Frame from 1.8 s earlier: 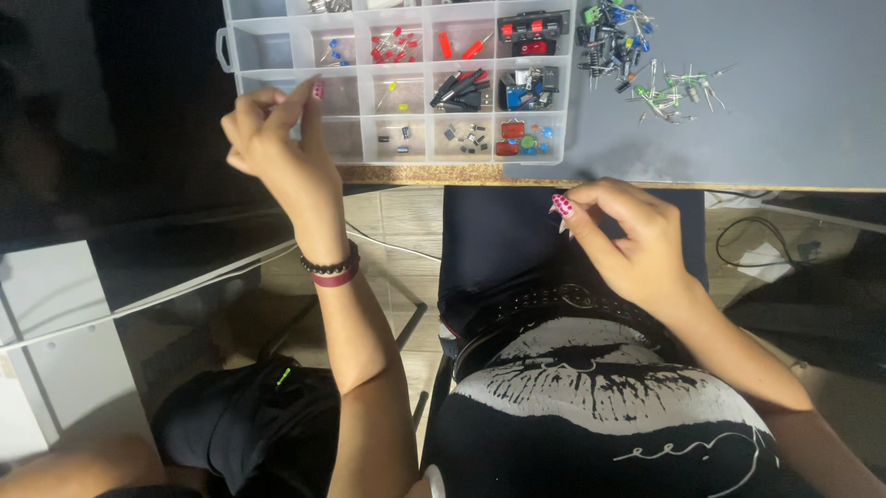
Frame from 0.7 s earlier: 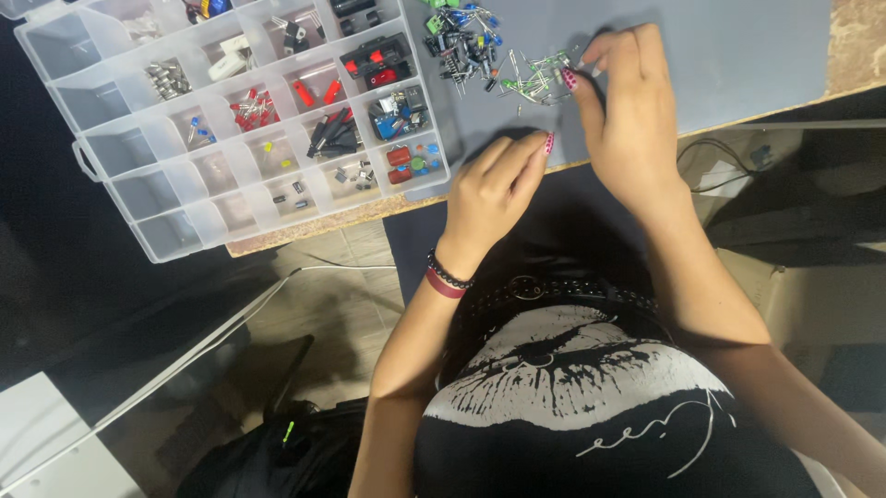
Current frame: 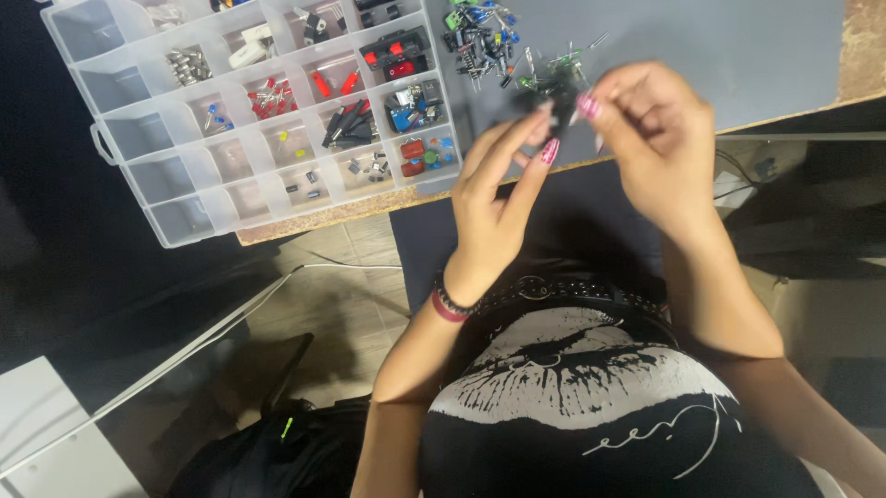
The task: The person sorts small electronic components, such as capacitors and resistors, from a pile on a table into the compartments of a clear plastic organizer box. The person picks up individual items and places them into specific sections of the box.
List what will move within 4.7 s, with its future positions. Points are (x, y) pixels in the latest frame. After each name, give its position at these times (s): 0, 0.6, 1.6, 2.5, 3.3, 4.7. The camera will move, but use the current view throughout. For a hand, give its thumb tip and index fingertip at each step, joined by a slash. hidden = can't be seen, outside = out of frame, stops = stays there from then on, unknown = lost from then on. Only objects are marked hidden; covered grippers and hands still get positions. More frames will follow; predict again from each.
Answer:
clear LED with wire legs: (577, 104) (461, 167) (428, 190) (409, 200) (181, 149) hidden
left hand: (544, 152)/(545, 114) (459, 184)/(464, 169) (434, 208)/(431, 204) (408, 202)/(395, 190) (170, 160)/(185, 159) (443, 174)/(453, 168)
right hand: (585, 102)/(595, 102) (457, 198)/(457, 189) (437, 213)/(447, 226) (407, 244)/(406, 236) (444, 252)/(438, 248) (606, 52)/(610, 44)

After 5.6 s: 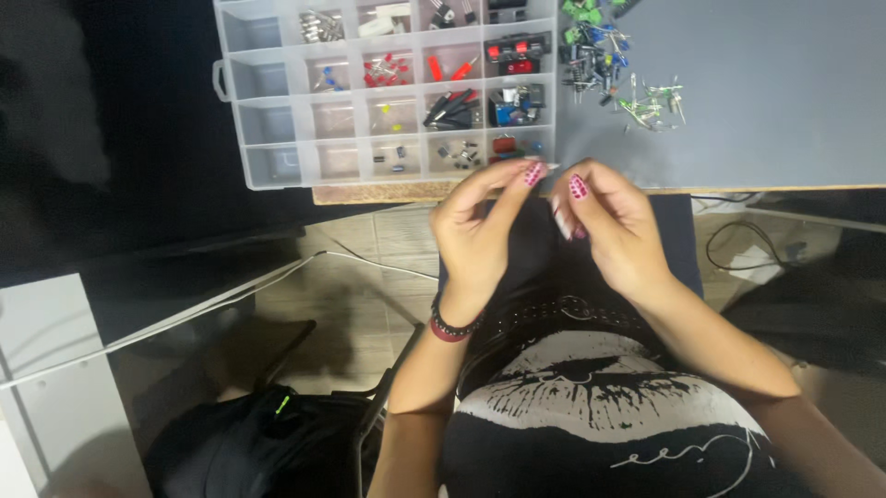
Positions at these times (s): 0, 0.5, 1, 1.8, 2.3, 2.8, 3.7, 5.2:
clear LED with wire legs: (551, 167) (511, 193) (501, 201) (502, 214) (314, 115) (327, 110) (341, 128) (341, 128)
left hand: (536, 176)/(532, 163) (507, 201)/(465, 162) (492, 217)/(466, 177) (484, 238)/(493, 226) (294, 130)/(293, 128) (313, 123)/(314, 116) (652, 168)/(651, 172) (649, 162)/(653, 118)
right hand: (575, 181)/(554, 202) (507, 204)/(505, 182) (499, 199)/(497, 198) (487, 204)/(500, 238) (542, 185)/(548, 233) (598, 163)/(596, 213) (684, 111)/(696, 98) (685, 82)/(701, 86)

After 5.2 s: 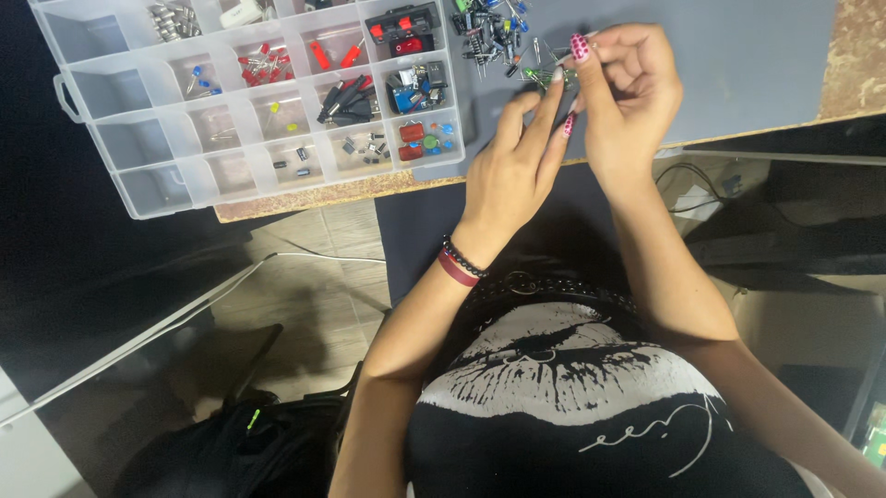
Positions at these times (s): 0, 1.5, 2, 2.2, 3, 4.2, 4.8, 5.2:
clear LED with wire legs: (568, 57) (459, 165) (448, 179) (448, 181) (192, 106) (223, 136) stops
left hand: (562, 132)/(558, 85) (439, 175)/(459, 208) (447, 193)/(443, 177) (446, 197)/(441, 187) (206, 123)/(200, 119) (388, 157)/(393, 155) (449, 163)/(450, 155) (453, 161)/(454, 153)
right hand: (581, 45)/(598, 47) (482, 166)/(476, 198) (472, 172)/(451, 189) (471, 184)/(451, 204) (438, 245)/(460, 272) (560, 104)/(571, 88) (547, 94)/(554, 84) (570, 83)/(567, 76)

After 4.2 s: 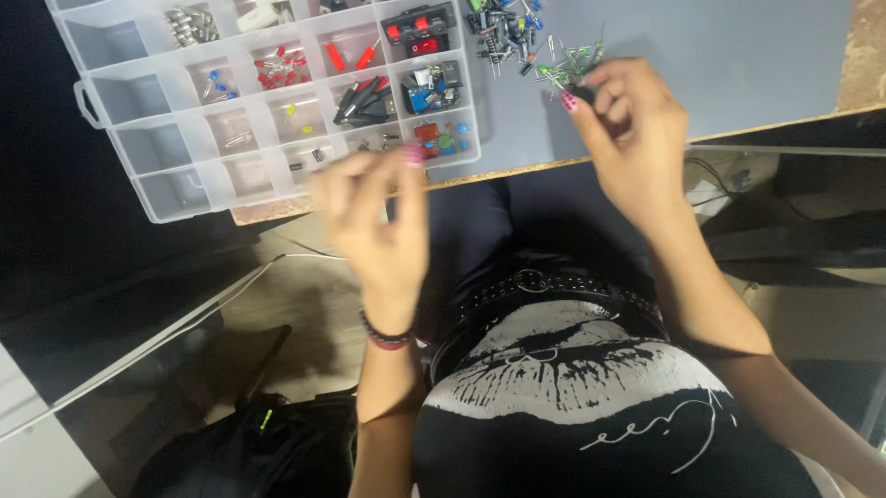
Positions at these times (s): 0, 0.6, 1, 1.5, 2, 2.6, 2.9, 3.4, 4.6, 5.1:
green LED with wire legs: hidden hidden hidden hidden (580, 47) (586, 32) (607, 37) (466, 144) (368, 173) (400, 179)
left hand: (406, 158)/(411, 156) (467, 163)/(469, 155) (472, 161)/(472, 153) (489, 156)/(490, 148) (492, 153)/(495, 145) (497, 143)/(497, 134) (505, 130)/(510, 102) (454, 173)/(468, 158) (343, 193)/(345, 159) (391, 198)/(380, 177)
right hand: (577, 101)/(588, 86) (563, 92)/(569, 82) (586, 80)/(584, 74) (600, 57)/(618, 40) (594, 55)/(595, 48) (604, 40)/(609, 34) (612, 43)/(628, 34) (483, 148)/(494, 124) (405, 173)/(408, 103) (419, 178)/(443, 113)

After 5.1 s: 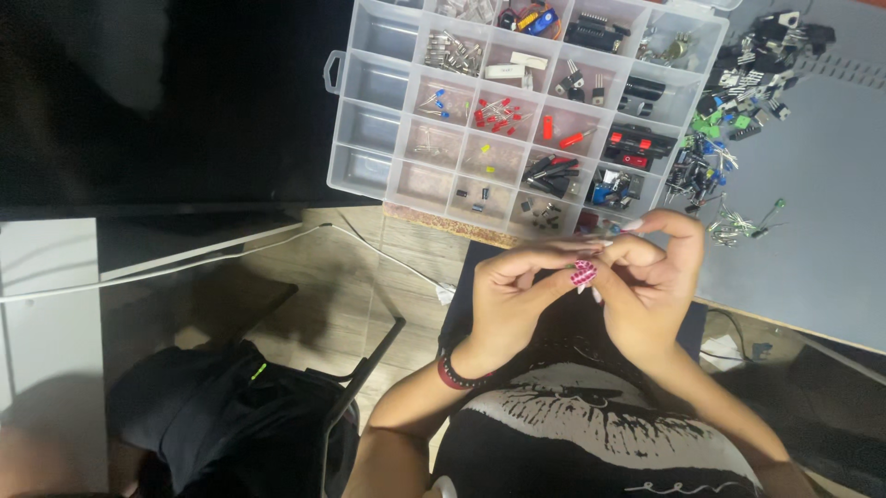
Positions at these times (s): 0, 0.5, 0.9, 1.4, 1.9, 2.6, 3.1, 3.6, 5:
green LED with wire legs: (587, 259) (428, 168) hidden hidden hidden hidden hidden hidden hidden
green LED with long legs: (775, 208) (775, 208) (775, 208) (775, 208) (775, 208) (789, 214) (702, 278) (668, 281) (661, 289)
left hand: (587, 276)/(588, 257) (423, 181)/(419, 170) (431, 190)/(425, 168) (492, 188)/(491, 179) (764, 324)/(755, 320) (737, 314)/(756, 293) (705, 286)/(727, 270) (672, 296)/(675, 292) (663, 298)/(672, 302)
right hand: (591, 260)/(642, 222) (680, 223)/(721, 219) (713, 230)/(744, 237) (801, 246)/(842, 241) (802, 213)/(822, 195) (815, 217)/(816, 226) (706, 291)/(702, 283) (673, 285)/(680, 294) (669, 284)/(664, 313)

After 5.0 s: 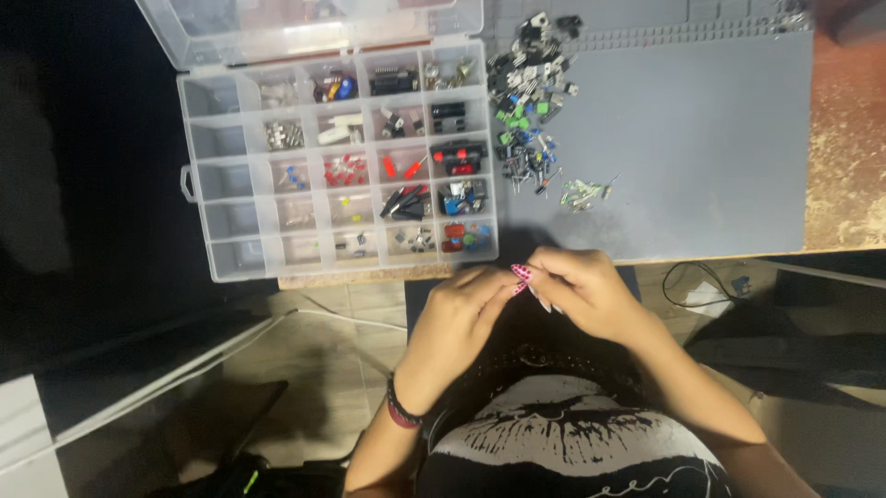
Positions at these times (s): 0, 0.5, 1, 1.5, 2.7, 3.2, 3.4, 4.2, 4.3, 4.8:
green LED with long legs: (523, 277) (407, 263) (305, 251) hidden (308, 264) stops
tangled bunch of green LEDs: (584, 194) (584, 194) (584, 194) (584, 194) (580, 196) (594, 181) (598, 177) (597, 191) (598, 193) (595, 207)
left hand: (517, 285)/(529, 286) (475, 290)/(483, 280) (300, 263)/(296, 248) (305, 265)/(284, 246) (581, 236)/(572, 242) (581, 235)/(573, 241) (580, 235)/(572, 243) (579, 210)/(583, 180) (582, 206)/(589, 189) (584, 218)/(589, 219)
right hand: (526, 270)/(536, 297) (584, 245)/(585, 277) (651, 216)/(653, 259) (666, 212)/(665, 254) (595, 190)/(605, 186) (599, 181)/(604, 176) (610, 176)/(605, 173) (612, 185)/(615, 163) (608, 188)/(614, 166) (605, 211)/(601, 221)

